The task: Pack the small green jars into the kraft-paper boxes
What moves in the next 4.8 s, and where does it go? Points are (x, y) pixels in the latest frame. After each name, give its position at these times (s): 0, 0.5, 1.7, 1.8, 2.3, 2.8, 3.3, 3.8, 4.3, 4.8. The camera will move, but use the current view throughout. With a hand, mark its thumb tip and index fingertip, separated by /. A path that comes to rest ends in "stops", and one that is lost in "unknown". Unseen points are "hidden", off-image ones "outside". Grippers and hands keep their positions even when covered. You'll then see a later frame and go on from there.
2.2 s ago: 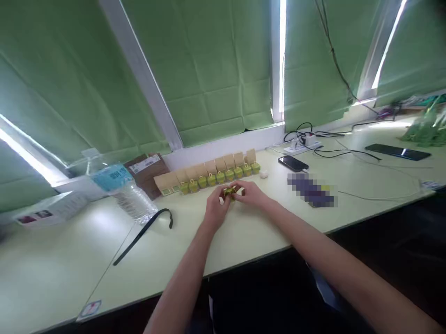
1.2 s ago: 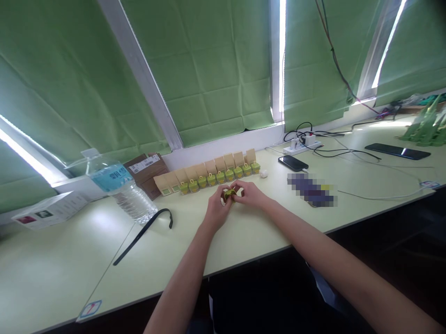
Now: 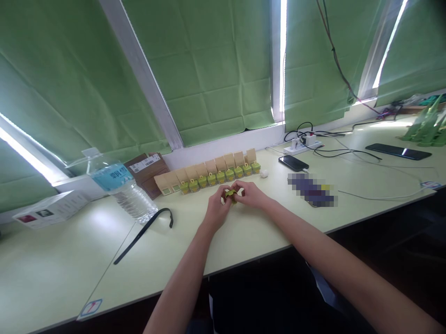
small white round insert: (264, 174) (264, 174) (261, 176) (258, 178) (250, 179) (240, 184) (240, 185) (243, 185) (241, 183) (233, 186)
left hand: (230, 198)/(232, 192) (230, 197)/(232, 191) (230, 198)/(229, 185) stops
right hand: (234, 196)/(232, 193) (234, 196)/(232, 193) (258, 182)/(257, 174) (259, 185)/(255, 175) (249, 182)/(248, 176) (236, 188)/(237, 183) (236, 188)/(239, 188) (235, 189)/(241, 189) (233, 188)/(233, 178) (233, 188)/(234, 180)

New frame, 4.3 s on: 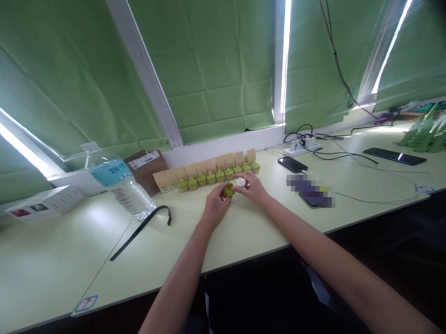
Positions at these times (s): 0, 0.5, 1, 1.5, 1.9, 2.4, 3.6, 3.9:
small white round insert: (241, 182) (233, 185) (232, 187) (231, 188) (229, 187) (231, 187) stops
right hand: (232, 187)/(233, 177) (233, 187)/(233, 179) (234, 185)/(234, 184) (234, 188)/(233, 185) (231, 188)/(229, 185) (231, 188)/(228, 179) (230, 195)/(229, 186) (230, 195)/(229, 189)

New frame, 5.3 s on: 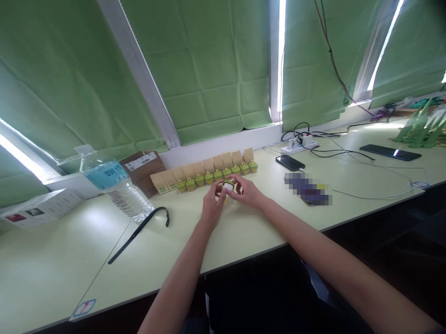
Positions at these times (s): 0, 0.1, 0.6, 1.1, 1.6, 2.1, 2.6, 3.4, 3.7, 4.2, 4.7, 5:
left hand: (225, 189)/(223, 181) (226, 190)/(223, 182) (226, 190)/(224, 182) (226, 190)/(224, 183) (226, 191)/(224, 183) (227, 192)/(223, 182) (228, 193)/(226, 183) (227, 193)/(230, 191) (223, 190)/(226, 188) stops
right hand: (228, 192)/(227, 180) (228, 193)/(226, 181) (228, 193)/(226, 182) (228, 193)/(226, 182) (228, 193)/(226, 182) (227, 195)/(225, 181) (229, 190)/(226, 182) (229, 193)/(225, 186) (229, 195)/(225, 187) stops

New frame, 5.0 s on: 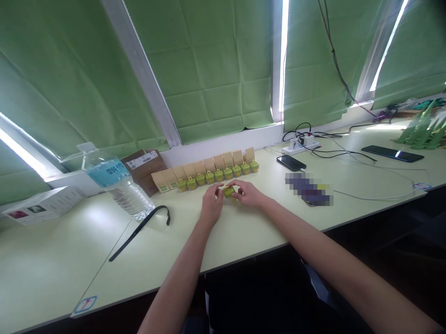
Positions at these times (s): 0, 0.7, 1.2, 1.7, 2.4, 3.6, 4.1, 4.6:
small green jar: (229, 192) (228, 195) (228, 197) (228, 196) (224, 193) (216, 195) (234, 195) (234, 194)
left hand: (221, 191)/(224, 186) (220, 191)/(225, 187) (220, 191)/(224, 186) (229, 195)/(230, 187) (227, 195)/(226, 190) (208, 193)/(205, 188) (184, 186)/(184, 182) (166, 182)/(165, 167)

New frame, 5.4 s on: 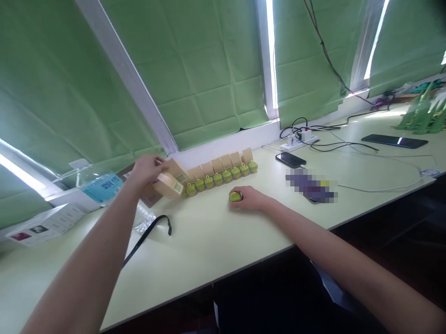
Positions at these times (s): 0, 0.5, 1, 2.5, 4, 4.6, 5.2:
small green jar: (236, 197) (245, 182) (244, 189) (242, 179) (237, 183) (236, 184) hidden
kraft-paper box: (168, 186) (228, 201) hidden (234, 206) stops
kraft-paper box: (176, 173) (237, 184) (223, 183) stops
left hand: (169, 166)/(166, 164) (236, 179)/(235, 173) unknown
right hand: (232, 205)/(232, 197) (240, 185)/(243, 181) (238, 196)/(241, 188) (239, 175)/(235, 175) (229, 188)/(234, 178) (233, 184)/(232, 184) (233, 191)/(232, 192)

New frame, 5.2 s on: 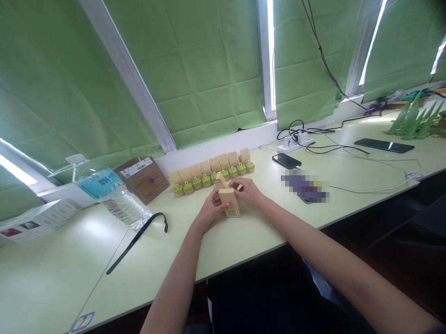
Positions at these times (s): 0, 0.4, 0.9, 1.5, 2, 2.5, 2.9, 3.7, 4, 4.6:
left hand: (230, 204)/(226, 189) (229, 202)/(226, 189) (217, 195)/(217, 191) (221, 198)/(222, 193) (220, 195)/(219, 190) (226, 199)/(225, 192) stops

